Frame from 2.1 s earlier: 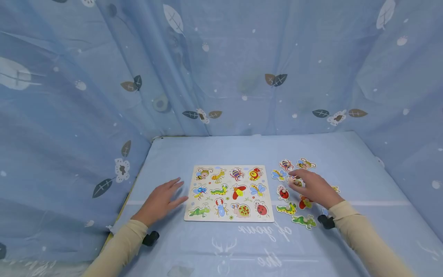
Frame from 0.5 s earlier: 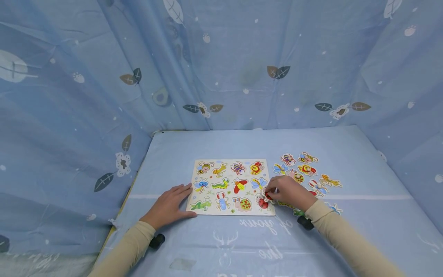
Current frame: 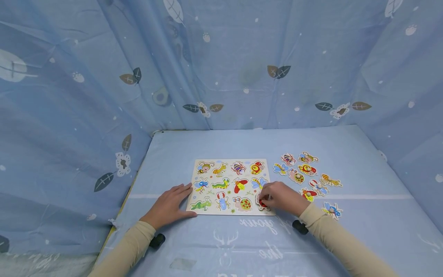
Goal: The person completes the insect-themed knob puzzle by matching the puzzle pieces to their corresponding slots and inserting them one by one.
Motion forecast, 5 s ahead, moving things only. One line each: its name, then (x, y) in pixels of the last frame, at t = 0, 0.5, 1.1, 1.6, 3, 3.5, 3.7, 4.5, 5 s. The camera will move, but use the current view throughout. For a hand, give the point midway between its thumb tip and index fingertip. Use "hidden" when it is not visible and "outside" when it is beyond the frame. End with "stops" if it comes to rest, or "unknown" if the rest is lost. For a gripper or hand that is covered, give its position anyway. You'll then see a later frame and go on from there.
blue-winged dragonfly puzzle piece: (281, 169) (281, 169) (281, 169) (281, 169) (277, 170) (258, 182) stops
right hand: (259, 202) (258, 204) (258, 204) (260, 192) (276, 172) (260, 182) (258, 184) stops

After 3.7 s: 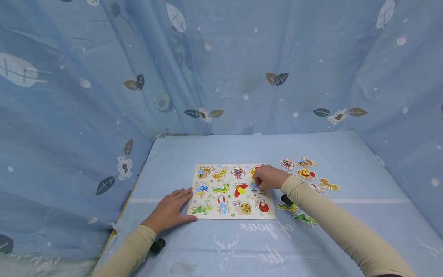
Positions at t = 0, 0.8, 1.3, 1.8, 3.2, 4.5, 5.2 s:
red and yellow striped bug puzzle piece: (307, 174) (307, 174) (307, 174) hidden (304, 172) (255, 174) (255, 174)
right hand: (258, 188) (258, 190) (257, 190) (279, 175) (303, 174) (255, 174) (254, 174)

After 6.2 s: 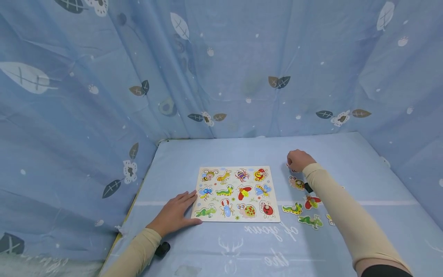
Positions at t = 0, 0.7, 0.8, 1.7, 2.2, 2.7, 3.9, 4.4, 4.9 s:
striped spider puzzle piece: hidden hidden (286, 164) (241, 176) stops

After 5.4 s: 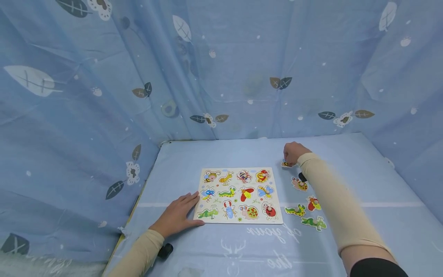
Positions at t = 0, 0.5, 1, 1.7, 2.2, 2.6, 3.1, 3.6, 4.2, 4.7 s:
bee puzzle piece: (287, 164) (233, 170) (208, 177) stops
spotted yellow snail puzzle piece: (300, 185) (300, 185) (300, 185) (300, 185) (300, 185) (300, 185) (301, 185) (302, 185) (300, 186) (278, 186)
right hand: (286, 163) (232, 169) (208, 175) (207, 177) (206, 178) (208, 177) (251, 171) (296, 182) (298, 187) (275, 186)

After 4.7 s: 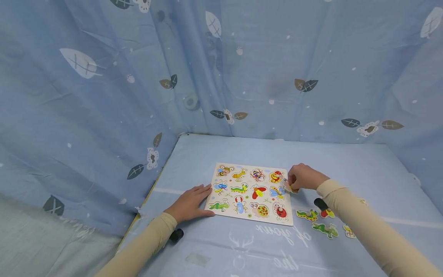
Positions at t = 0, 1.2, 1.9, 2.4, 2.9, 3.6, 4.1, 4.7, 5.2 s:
spotted yellow snail puzzle piece: (291, 188) (261, 209) stops
red-winged firefly puzzle piece: (327, 212) (327, 212) (327, 212) (327, 212) (327, 211) (313, 201) (273, 193) (258, 193) (257, 193)
right hand: (289, 188) (258, 212) (271, 199) (303, 202) (326, 212) (312, 201) (271, 191) (256, 192) (254, 193)

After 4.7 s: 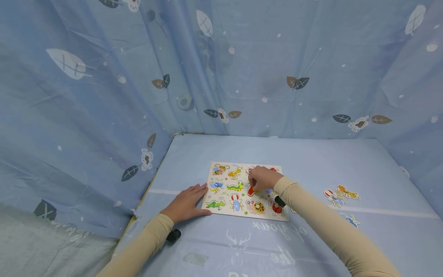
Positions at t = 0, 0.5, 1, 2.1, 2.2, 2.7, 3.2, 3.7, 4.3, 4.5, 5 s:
green caterpillar puzzle piece: (301, 209) (301, 209) (301, 209) (301, 209) (299, 209) (297, 208) (264, 186) (235, 187) stops
right hand: (252, 190) (250, 190) (250, 189) (302, 211) (301, 211) (297, 207) (263, 187) (233, 187) stops

